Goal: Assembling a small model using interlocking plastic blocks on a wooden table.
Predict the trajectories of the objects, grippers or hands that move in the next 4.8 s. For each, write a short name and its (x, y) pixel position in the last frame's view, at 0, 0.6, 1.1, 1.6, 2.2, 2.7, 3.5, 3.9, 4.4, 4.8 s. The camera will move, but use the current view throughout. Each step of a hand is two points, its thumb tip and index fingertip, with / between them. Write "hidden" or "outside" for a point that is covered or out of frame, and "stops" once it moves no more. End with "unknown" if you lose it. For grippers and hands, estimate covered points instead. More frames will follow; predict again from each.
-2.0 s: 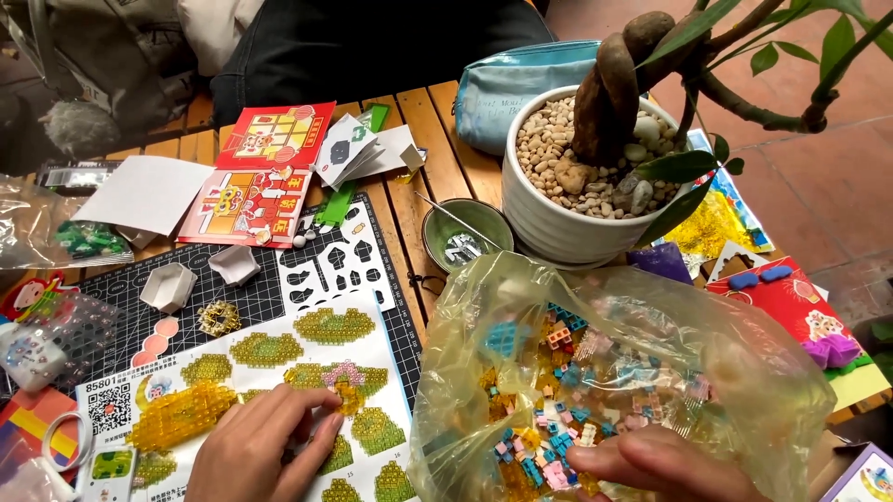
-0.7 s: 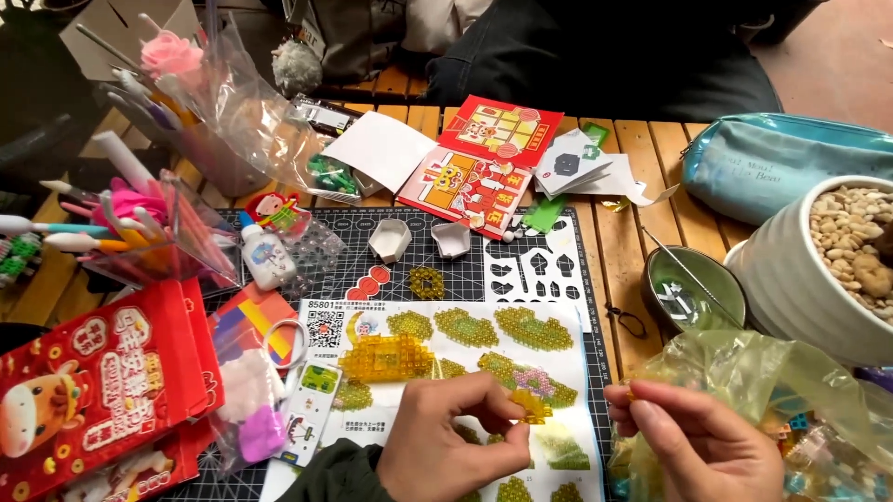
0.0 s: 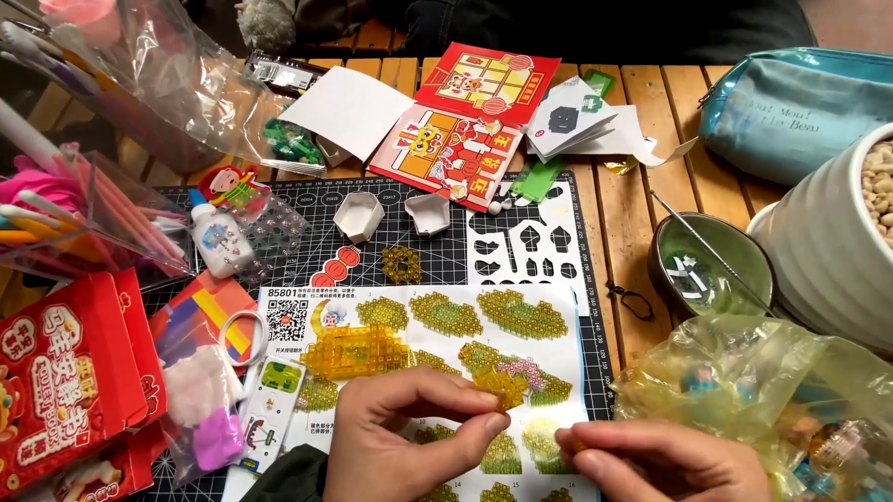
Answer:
translucent yellow block cluster: (500, 389) (509, 381) (516, 394) (511, 391) (503, 393) (504, 391) (500, 394) (501, 402) (509, 411) (518, 430)
tiny yellow block: (569, 431) (527, 456) (540, 432) (531, 423) (527, 422) (523, 421) (518, 418) (516, 420) hidden hidden
left hand: (504, 422)/(494, 404) (499, 413)/(494, 392) (507, 430)/(507, 411) (503, 423)/(473, 334) (504, 427)/(506, 371) (506, 425)/(505, 366) (503, 423)/(497, 372) (503, 427)/(498, 380) (507, 441)/(508, 378) (510, 461)/(510, 367)
right hand: (577, 461)/(573, 429) (527, 474)/(525, 447) (541, 461)/(546, 418) (537, 438)/(534, 417) (537, 433)/(527, 410) (533, 432)/(525, 405) (532, 428)/(525, 402) (528, 427)/(521, 407) (531, 449)/(534, 422) (552, 437)/(535, 418)

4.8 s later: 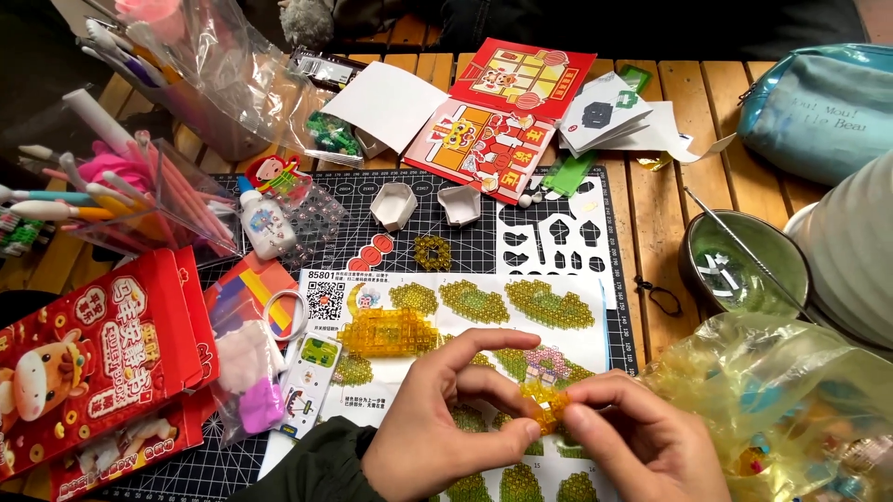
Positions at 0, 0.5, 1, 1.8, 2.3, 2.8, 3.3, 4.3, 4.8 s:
translucent yellow block cluster: (544, 404) (551, 404) (555, 402) (552, 383) (545, 377) (551, 381) (557, 388) (546, 401) (546, 399)
left hand: (537, 428)/(540, 343) (543, 423)/(531, 341) (549, 425)/(540, 349) (557, 417)/(541, 390) (538, 401)/(527, 379) (536, 398)/(526, 383) (524, 412)/(548, 409) (532, 419)/(534, 412) (535, 422)/(534, 416)
right hand: (577, 414)/(561, 397) (561, 425)/(560, 415) (566, 420)/(560, 402) (607, 396)/(585, 357) unknown

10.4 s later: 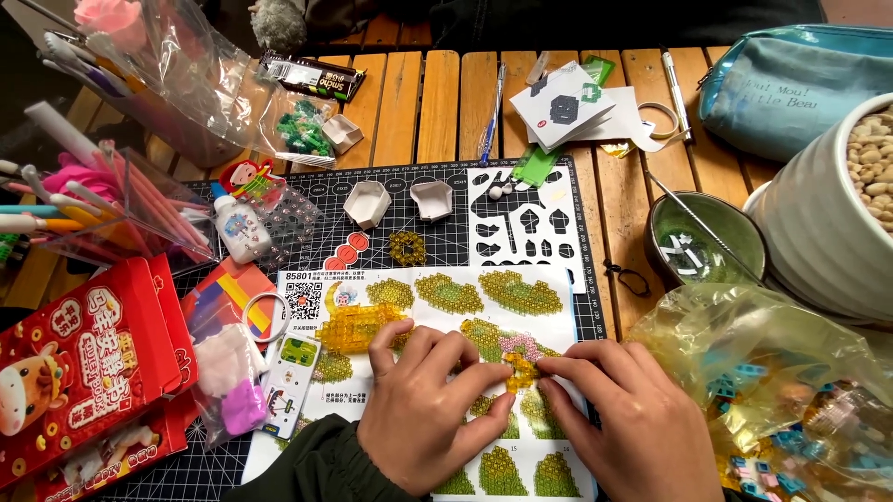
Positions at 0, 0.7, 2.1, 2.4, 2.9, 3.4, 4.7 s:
right hand: (543, 381)/(542, 365) outside (757, 436)/(757, 410) (746, 436)/(756, 421) (780, 449)/(784, 430) outside (786, 441)/(796, 420)

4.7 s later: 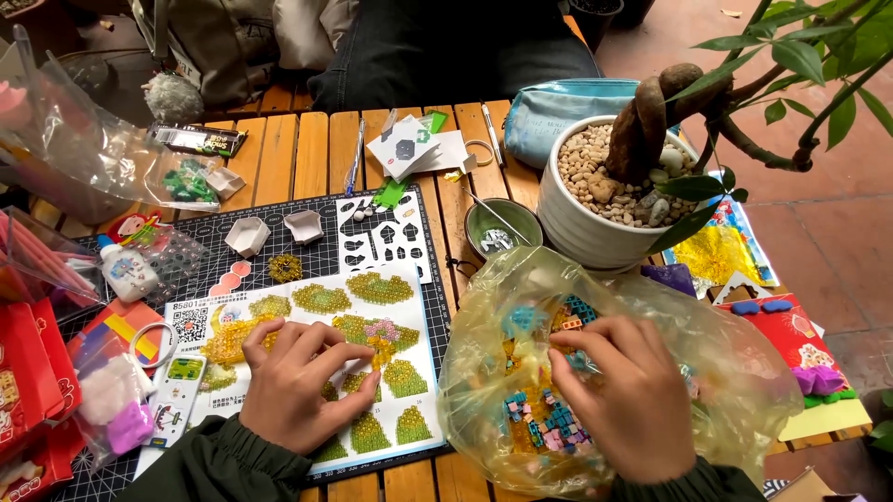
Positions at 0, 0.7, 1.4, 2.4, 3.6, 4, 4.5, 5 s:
right hand: (561, 359)/(564, 342) (613, 420)/(655, 413) (570, 397)/(563, 383) (613, 385)/(609, 364) (591, 386)/(586, 356) (618, 371)/(595, 342) (585, 360)/(584, 340) (573, 342)/(579, 337)

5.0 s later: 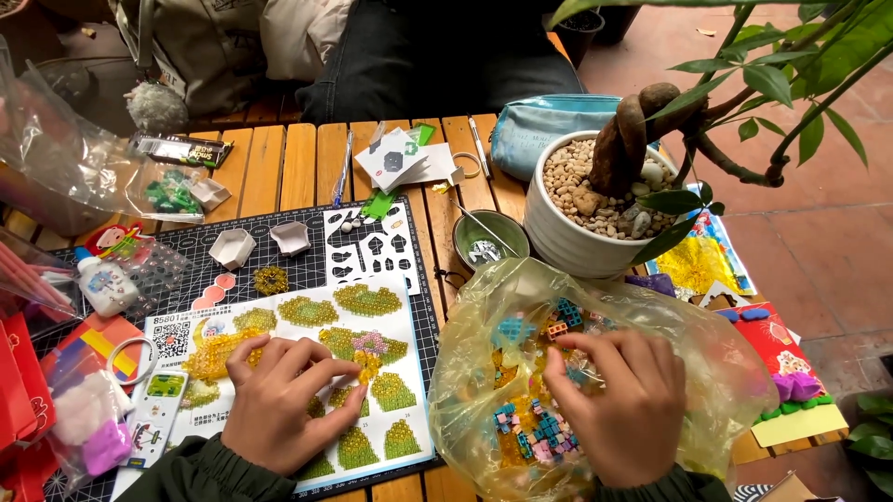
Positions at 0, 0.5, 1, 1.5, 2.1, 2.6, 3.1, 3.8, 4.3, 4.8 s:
tiny yellow block: hidden hidden hidden hidden hidden hidden hidden hidden (566, 346) (591, 421)
right hand: (558, 352)/(564, 347) (543, 380)/(577, 384) (556, 387)/(556, 366) (541, 347)/(547, 337) (632, 386)/(621, 377) (579, 393)/(572, 371) (572, 358)/(558, 331) (545, 341)/(558, 332) (568, 363)/(576, 340) (578, 426)/(628, 391)

